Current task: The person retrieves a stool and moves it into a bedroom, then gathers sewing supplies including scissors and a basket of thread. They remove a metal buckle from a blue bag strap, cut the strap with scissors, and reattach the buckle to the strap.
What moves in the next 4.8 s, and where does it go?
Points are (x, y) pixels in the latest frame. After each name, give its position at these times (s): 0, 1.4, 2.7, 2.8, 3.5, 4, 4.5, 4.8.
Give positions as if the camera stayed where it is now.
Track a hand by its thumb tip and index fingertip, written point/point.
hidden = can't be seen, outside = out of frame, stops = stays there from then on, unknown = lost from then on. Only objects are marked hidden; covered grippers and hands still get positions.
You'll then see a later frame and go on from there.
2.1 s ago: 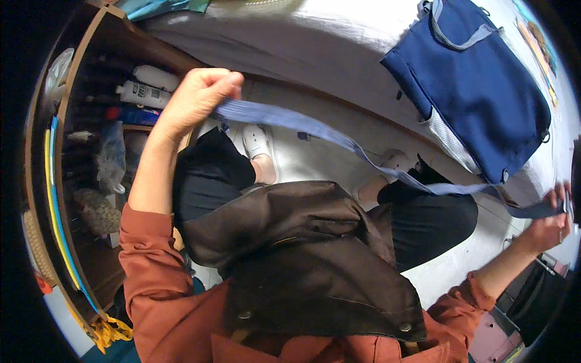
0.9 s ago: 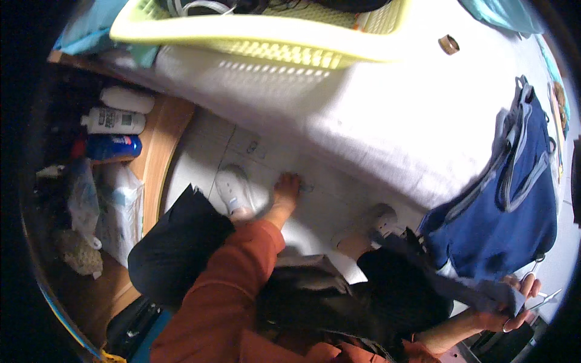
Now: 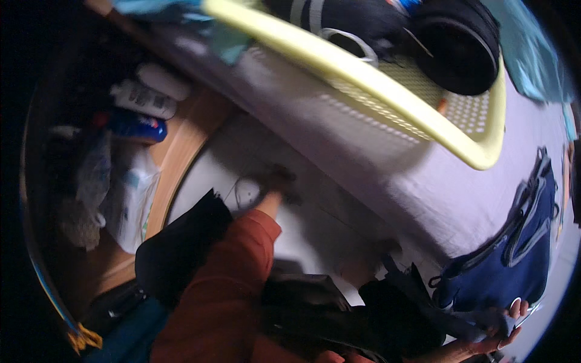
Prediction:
light blue bag strap: (463, 324) (467, 317) (474, 338) (457, 354) outside (333, 350) (372, 316) (399, 346)
metal scissors: (525, 315) (527, 315) (519, 334) (512, 342) outside outside (452, 352) (452, 361)
left hand: (291, 174)/(286, 163) (286, 205)/(288, 198) (566, 207)/(530, 174) (441, 347)/(463, 317) (118, 217)/(114, 238) (121, 166)/(119, 177) (382, 334)/(391, 322) (395, 346)/(398, 340)
right hand: (516, 333)/(523, 299) (513, 335)/(514, 319) (499, 338)/(503, 323) (481, 352)/(491, 333) outside (470, 349)/(465, 349) (449, 343)/(452, 340) (450, 351)/(453, 351)

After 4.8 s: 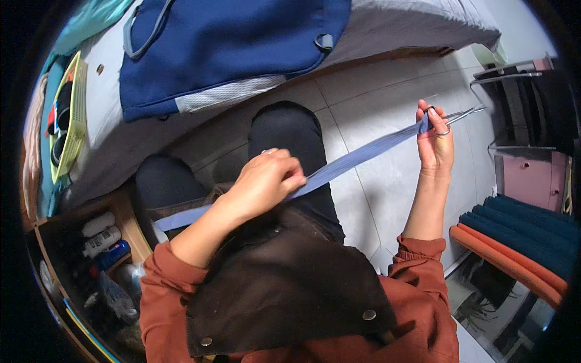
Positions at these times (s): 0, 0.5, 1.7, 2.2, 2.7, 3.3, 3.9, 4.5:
light blue bag strap: (322, 176) (304, 187) (209, 192) (201, 199) (198, 201) (242, 192) (193, 173) (240, 215)
metal scissors: (454, 118) (449, 118) (364, 144) (314, 133) (331, 140) (312, 133) (434, 112) (447, 123)
left hand: (301, 181)/(295, 173) (274, 208)/(273, 221) (257, 206)/(257, 196) (244, 194)/(246, 184) (244, 198)/(240, 185) (217, 198)/(214, 192) (119, 204)/(114, 190) (154, 226)/(149, 213)
right hand: (431, 111)/(436, 109) (422, 111)/(430, 115) (288, 176)/(301, 166) (266, 176)/(280, 160) (263, 181)/(275, 162) (253, 195)/(274, 178) (364, 138)/(376, 131) (419, 132)/(424, 132)

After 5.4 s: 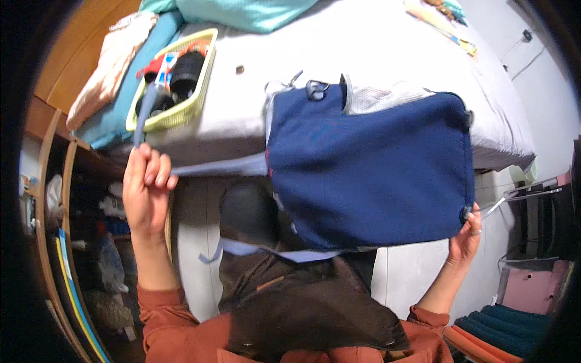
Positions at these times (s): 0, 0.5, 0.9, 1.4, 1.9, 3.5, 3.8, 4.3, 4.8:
metal scissors: (490, 211) (446, 201) (438, 201) (316, 250) (433, 245) (402, 234) (406, 242) (389, 229) (391, 242)
navy blue bag: (370, 168) (360, 212) (347, 221) (334, 221) (285, 274) (288, 243) (290, 244) (290, 246) (280, 243)
left hand: (137, 149)/(148, 156) (212, 219)/(205, 204) (277, 227)/(276, 221) (262, 194)/(269, 198) (176, 188)/(192, 173) (290, 262)/(288, 255) (279, 236)/(281, 228) (277, 236)/(273, 231) (303, 265)/(303, 261)
right hand: (469, 215)/(471, 199) (429, 212)/(434, 205) (421, 220)/(435, 213) (298, 274)/(324, 254) (390, 276)/(373, 230) (344, 270)/(345, 253) (338, 270)/(353, 248) (335, 256)/(341, 247) (331, 261)/(342, 251)

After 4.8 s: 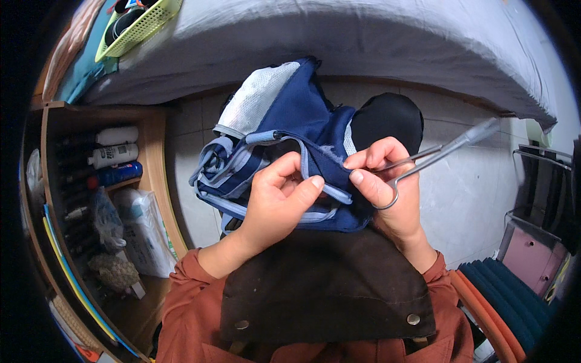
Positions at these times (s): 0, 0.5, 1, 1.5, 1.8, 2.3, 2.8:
metal scissors: (440, 152) (415, 142) (429, 144) (408, 108) (426, 118) (393, 104) (378, 115)
navy blue bag: (286, 150) (284, 150) (288, 145) (287, 143) (287, 144) (288, 149) (283, 137)
left hand: (319, 180)/(319, 174) (301, 177)/(295, 163) (322, 184)/(315, 169) (333, 199)/(323, 185) (318, 196)/(308, 182) (315, 169)/(301, 152) (309, 174)/(307, 148)
right hand: (359, 174)/(372, 160) (355, 170)/(368, 159) (362, 182)/(374, 165) (342, 176)/(361, 158) (361, 156)/(376, 148) (338, 175)/(347, 162) (328, 186)/(336, 173)

